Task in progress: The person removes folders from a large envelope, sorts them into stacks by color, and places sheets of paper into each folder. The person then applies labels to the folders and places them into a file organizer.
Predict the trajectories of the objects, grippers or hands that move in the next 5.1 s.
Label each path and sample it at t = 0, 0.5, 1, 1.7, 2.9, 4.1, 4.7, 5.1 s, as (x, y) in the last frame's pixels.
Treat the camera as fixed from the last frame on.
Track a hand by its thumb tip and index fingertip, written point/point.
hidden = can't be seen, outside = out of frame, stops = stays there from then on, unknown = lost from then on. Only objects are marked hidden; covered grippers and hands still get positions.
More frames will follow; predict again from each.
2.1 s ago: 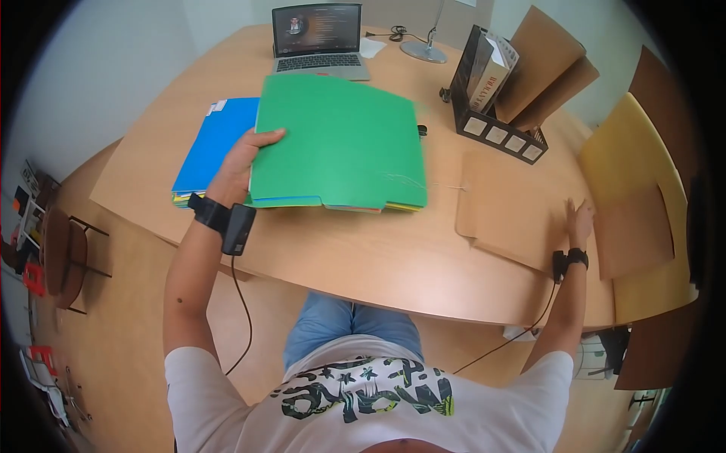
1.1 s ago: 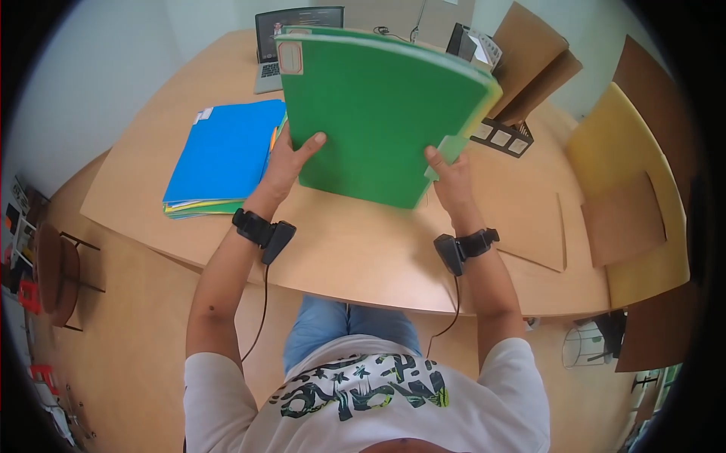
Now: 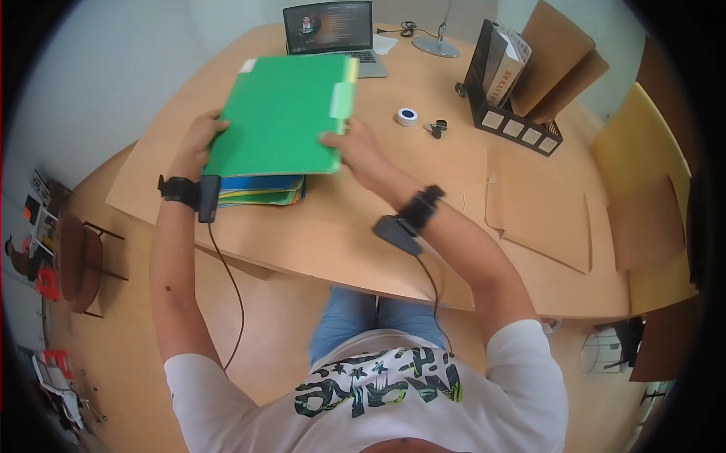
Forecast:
brown paper envelope: (539, 211) (539, 211) (539, 211) (546, 210) (551, 170) (545, 63) (537, 55) (533, 50)
green folder with middle tab: (284, 117) (259, 145) stops
left hand: (230, 122)/(237, 111) (212, 150)/(206, 143) (217, 148)/(211, 135) (464, 224)/(471, 193) (485, 131)/(483, 133) (425, 163)/(422, 156) (426, 167)/(424, 158) (422, 154)/(417, 140)
right hand: (321, 135)/(323, 121) (294, 160)/(309, 141) (314, 187)/(310, 176) (538, 242)/(534, 215) (581, 155)/(598, 121) (545, 72)/(556, 69) (522, 101)/(527, 104) (458, 163)/(457, 163)

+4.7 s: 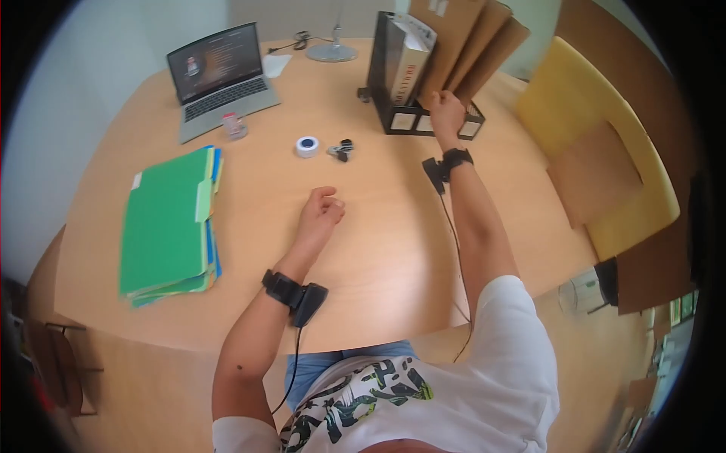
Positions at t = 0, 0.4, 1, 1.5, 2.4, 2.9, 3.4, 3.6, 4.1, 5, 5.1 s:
brown paper envelope: (445, 40) (472, 117) stops
green folder with middle tab: (166, 222) (166, 222) (165, 224) (170, 227) (182, 226) (310, 248) (328, 245) (330, 241) (322, 238) (251, 240) (252, 240)
stack of colored folders: (193, 283) (193, 283) (193, 277) (192, 282) (185, 258) (311, 280) (351, 321) stops
white sheet of paper: hidden hidden hidden hidden hidden hidden hidden hidden (369, 286) (345, 255) (350, 257)
left hand: (340, 203)/(336, 191) (331, 192)/(323, 177) (216, 249)/(179, 225) (218, 244)/(184, 224) (137, 249)/(138, 245) (248, 267)/(238, 251) (355, 324)/(346, 288) (349, 314)/(345, 293) (316, 304)/(311, 304) (257, 305)/(252, 288) (258, 305)/(254, 288)
right hand: (434, 93)/(440, 94) (375, 186)/(374, 186) (376, 202)/(372, 199) (320, 221)/(315, 218) (215, 228)/(217, 215) (370, 250)/(367, 231) (398, 235)/(390, 226) (397, 233)/(387, 229) (396, 235)/(389, 231) (372, 253)/(379, 209) (371, 260)/(377, 208)

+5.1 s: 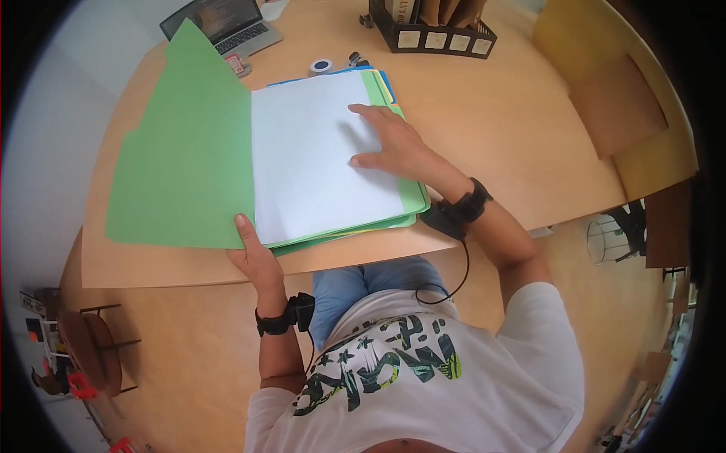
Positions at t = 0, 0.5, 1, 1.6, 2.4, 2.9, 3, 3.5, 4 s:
green folder with middle tab: (238, 161) (237, 162) (250, 166) (185, 187) (199, 187) stops
green folder with middle tab: hidden hidden hidden (330, 155) (335, 154) (333, 149) (335, 148) (297, 160) (316, 149)
white sheet of paper: (323, 156) (316, 157) (388, 112) (488, 123) stops
white sheet of paper: hidden hidden hidden hidden hidden (353, 164) (324, 157) (228, 156) (326, 172)
left hand: (238, 216)/(240, 204) (234, 218)/(242, 206) (226, 221)/(238, 211) (154, 247)/(150, 232) (350, 233)/(337, 189) (331, 199)/(326, 193) (302, 197)/(301, 197) (235, 216)/(230, 218) (279, 217)/(269, 210)
right hand: (354, 164)/(358, 113) (349, 161)/(362, 122) (439, 104)/(434, 73) (524, 137)/(522, 117) (423, 118)/(417, 115) (399, 123)/(404, 121) (396, 128)/(402, 122) (378, 122)/(383, 92) (361, 69)/(341, 99)

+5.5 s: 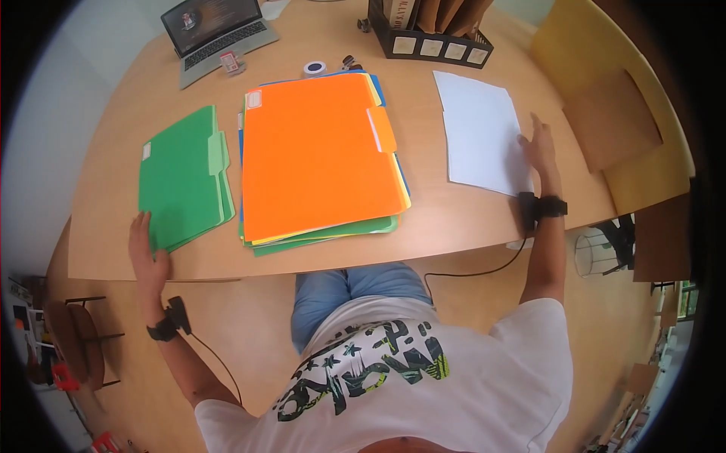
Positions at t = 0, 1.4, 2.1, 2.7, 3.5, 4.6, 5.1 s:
green folder with middle tab: (184, 177) (171, 170) (171, 170) (171, 170) (171, 170) hidden hidden
orange folder: (320, 156) (316, 149) (320, 153) (325, 145) (236, 153) (174, 173) (174, 173)
yellow folder: hidden (397, 193) (397, 193) (397, 193) (397, 193) (329, 156) (327, 159)
white sheet of paper: (373, 130) (373, 130) (371, 127) (385, 117) (487, 137) (486, 126) (486, 126)
left hand: (153, 246)/(150, 214) (283, 179)/(287, 162) (290, 98)/(284, 72) (266, 79)/(269, 70) (187, 87)/(191, 93) (263, 100)/(257, 79) (279, 110)/(270, 91)
right hand: (520, 136)/(530, 115) (376, 127)/(380, 127) (380, 128)/(379, 126) (383, 101)/(382, 107) (523, 130)/(523, 133) (406, 133)/(400, 127) (399, 137)/(393, 123)

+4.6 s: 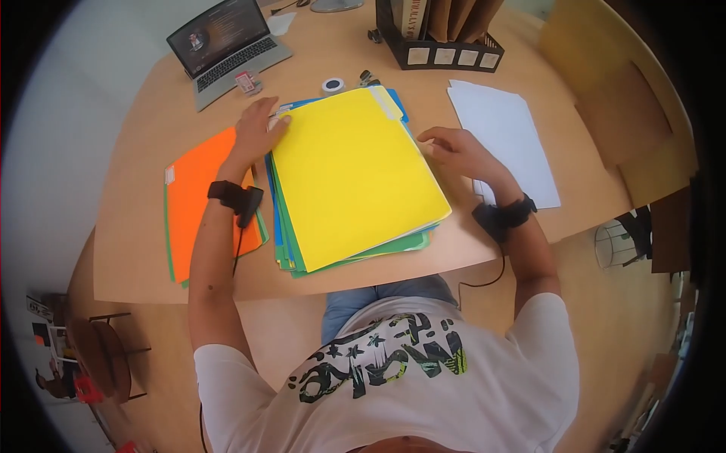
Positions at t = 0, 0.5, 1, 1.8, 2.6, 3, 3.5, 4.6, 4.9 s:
yellow folder: (357, 176) (356, 178) (356, 178) (352, 175) (355, 179) (352, 180) (323, 171) (226, 210) (208, 212)
green folder with end tab: hidden hidden hidden hidden hidden hidden (411, 165) (411, 165) (357, 178)
white sheet of paper: (382, 103) (374, 103) (372, 102) (371, 93) (390, 106) (439, 123) (505, 148) (505, 141) (505, 141)
left hand: (285, 122)/(277, 100) (302, 132)/(291, 112) (301, 132)/(286, 111) (297, 126)/(280, 109) (295, 122)/(287, 109) (284, 117)/(282, 114) (243, 93)/(246, 106) (208, 158)/(208, 130) (316, 147)/(295, 103)
right hand: (431, 150)/(425, 143) (424, 155)/(417, 140) (419, 152)/(411, 143) (386, 106)/(383, 109) (390, 89)/(383, 96) (480, 77)/(477, 82) (538, 120)/(541, 122) (453, 154)/(443, 141) (417, 142)/(408, 131)

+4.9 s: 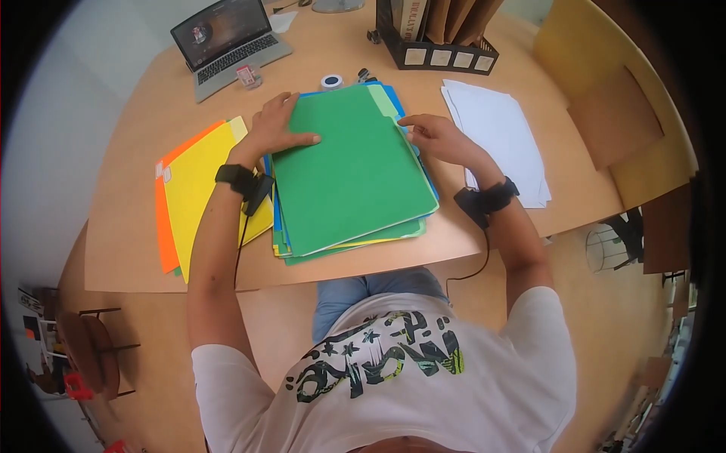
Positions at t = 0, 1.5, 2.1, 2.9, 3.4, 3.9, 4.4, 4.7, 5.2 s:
green folder with end tab: (352, 170) (321, 174) (326, 176) (269, 154) (225, 189) (215, 199) stops
blue folder: hidden hidden hidden (351, 171) (351, 171) (351, 171) (359, 172) (365, 164) (374, 160)
white sheet of paper: hidden (348, 176) (349, 175) (503, 145) stops
left hand: (312, 138)/(293, 96) (255, 99)/(262, 114) (253, 93)/(264, 112) (212, 88)/(199, 105) (188, 169)/(183, 136) (262, 171)/(260, 153) (335, 203)/(327, 169) (374, 238)/(364, 197) (342, 188)/(342, 187)
right hand: (411, 135)/(402, 125) (373, 130)/(389, 127) (372, 131)/(376, 121) (524, 124)/(529, 120) (526, 118)/(532, 108) (425, 147)/(419, 129) (420, 147)/(413, 140) (419, 150)/(412, 141) (414, 154)/(420, 162)

